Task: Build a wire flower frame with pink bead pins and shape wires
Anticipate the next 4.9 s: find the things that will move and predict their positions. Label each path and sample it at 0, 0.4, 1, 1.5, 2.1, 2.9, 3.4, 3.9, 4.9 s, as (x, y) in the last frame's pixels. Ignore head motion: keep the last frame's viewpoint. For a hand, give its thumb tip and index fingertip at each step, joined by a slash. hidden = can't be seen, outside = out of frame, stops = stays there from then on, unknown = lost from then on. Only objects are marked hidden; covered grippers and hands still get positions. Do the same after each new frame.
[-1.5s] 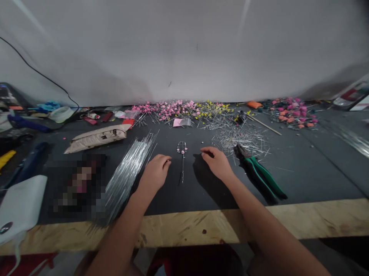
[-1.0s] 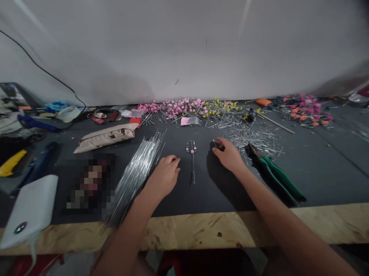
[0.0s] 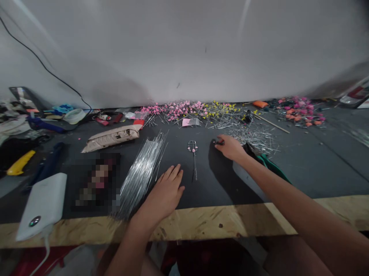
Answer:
left hand: (182, 186)/(183, 171) (185, 189)/(184, 172) (193, 175)/(189, 159) (192, 191)/(190, 173) (191, 183)/(184, 167) (195, 190)/(187, 172) (195, 189)/(191, 170) (195, 189)/(187, 170) (194, 188)/(186, 169)
right hand: (217, 145)/(216, 138) (214, 142)/(213, 143) (220, 159)/(218, 159) (220, 163)/(218, 164) stops

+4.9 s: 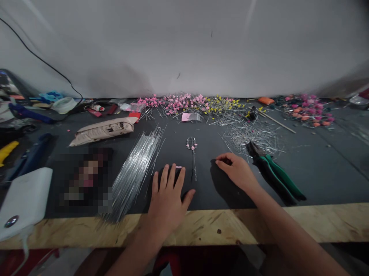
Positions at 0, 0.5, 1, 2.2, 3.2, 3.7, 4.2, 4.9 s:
small pink clay piece: (179, 167) (178, 167) (178, 167) (179, 167) (199, 169) (202, 168) (211, 174) (212, 177)
left hand: (191, 190)/(183, 168) (183, 179)/(173, 161) (184, 181)/(174, 164) (190, 183)/(179, 167) (193, 171)/(197, 169) (199, 170)/(203, 170) (207, 176)/(211, 176) (209, 181)/(213, 172)
right hand: (219, 161)/(217, 161) (219, 161)/(217, 161) (219, 162)/(216, 162) (219, 161)/(216, 162) (217, 165)/(215, 164) (218, 168)/(214, 165) (214, 177)/(207, 171) (213, 176)/(211, 178)

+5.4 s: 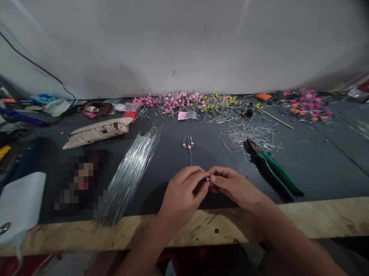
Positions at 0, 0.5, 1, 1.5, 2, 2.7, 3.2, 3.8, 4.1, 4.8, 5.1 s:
wire flower frame with pink beads: (190, 152) (190, 152) (192, 152) (191, 153) (187, 162) stops
small pink clay piece: (208, 179) (190, 167) (177, 148) (175, 151) (176, 155) (178, 159) (180, 159) (180, 159) (180, 158) hidden hidden
left hand: (205, 182)/(210, 176) (189, 169)/(191, 166) (178, 150)/(177, 147) (175, 152)/(176, 152) (175, 156)/(176, 156) (179, 159)/(181, 159) (178, 159)/(182, 159) (180, 159)/(183, 153) (181, 158)/(183, 152) (188, 167)/(188, 165) (200, 183)/(199, 179)
right hand: (209, 178)/(206, 181) (218, 169)/(212, 170) (202, 172)/(189, 167) (199, 173)/(192, 174) (197, 189)/(194, 189) (199, 190)/(194, 191) (199, 192)/(193, 191) (198, 192)/(193, 192) (198, 192)/(193, 192) (218, 179)/(211, 172) (239, 159)/(232, 156)

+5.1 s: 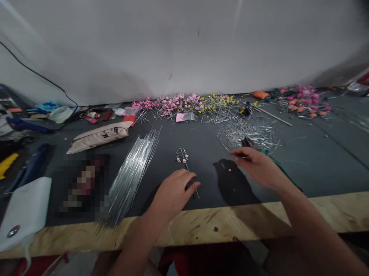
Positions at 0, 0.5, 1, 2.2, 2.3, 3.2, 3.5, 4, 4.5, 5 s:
small pink clay piece: (229, 169) (229, 169) hidden hidden hidden hidden hidden (212, 153) stops
left hand: (198, 183)/(197, 179) (202, 183)/(202, 181) (204, 182)/(206, 181) (204, 192)/(206, 186) (203, 191)/(205, 184) (175, 165)/(179, 162) (175, 164)/(179, 161) (177, 166)/(181, 164) stops
right hand: (236, 158)/(230, 155) (230, 169)/(229, 170) (223, 165)/(224, 166) (209, 144)/(207, 144) (209, 143)/(207, 142) (209, 164)/(209, 150) (211, 162)/(211, 149) (214, 168)/(215, 154) (215, 163)/(215, 151) (213, 164)/(215, 151)

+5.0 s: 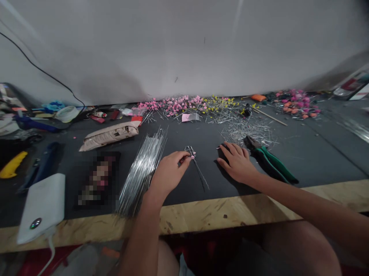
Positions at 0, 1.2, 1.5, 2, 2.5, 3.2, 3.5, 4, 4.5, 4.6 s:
left hand: (190, 158)/(193, 157) (190, 161)/(193, 159) (186, 164)/(189, 160) (185, 165)/(188, 161) (185, 165)/(188, 160) (186, 165)/(189, 162) (186, 165)/(189, 162) (186, 164)/(190, 161) (189, 164)/(192, 161) (189, 164)/(192, 161)
right hand: (219, 159)/(220, 147) (219, 160)/(218, 148) (219, 159)/(220, 148) (218, 160)/(218, 148) (219, 159)/(217, 149) (221, 156)/(225, 145) (221, 156)/(223, 147) (229, 150)/(228, 144) (224, 146)/(225, 146) (225, 145)/(225, 145)

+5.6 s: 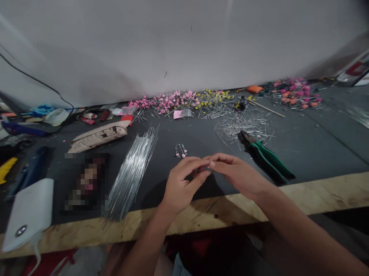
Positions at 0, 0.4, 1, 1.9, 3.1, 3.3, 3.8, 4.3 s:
small pink clay piece: (209, 166) (207, 169) (208, 175) (209, 185) hidden hidden hidden (198, 176)
left hand: (206, 172)/(210, 163) (204, 172)/(209, 168) (205, 180)/(207, 174) (208, 190)/(211, 186) (206, 184)/(214, 180) (206, 184)/(214, 180) (205, 184)/(212, 182) (194, 180)/(198, 176)
right hand: (211, 164)/(208, 166) (211, 167)/(203, 167) (210, 179)/(209, 176) (210, 189)/(212, 187) (209, 183)/(211, 183) (209, 183)/(210, 184) (209, 182)/(211, 184) (204, 175)/(204, 176)

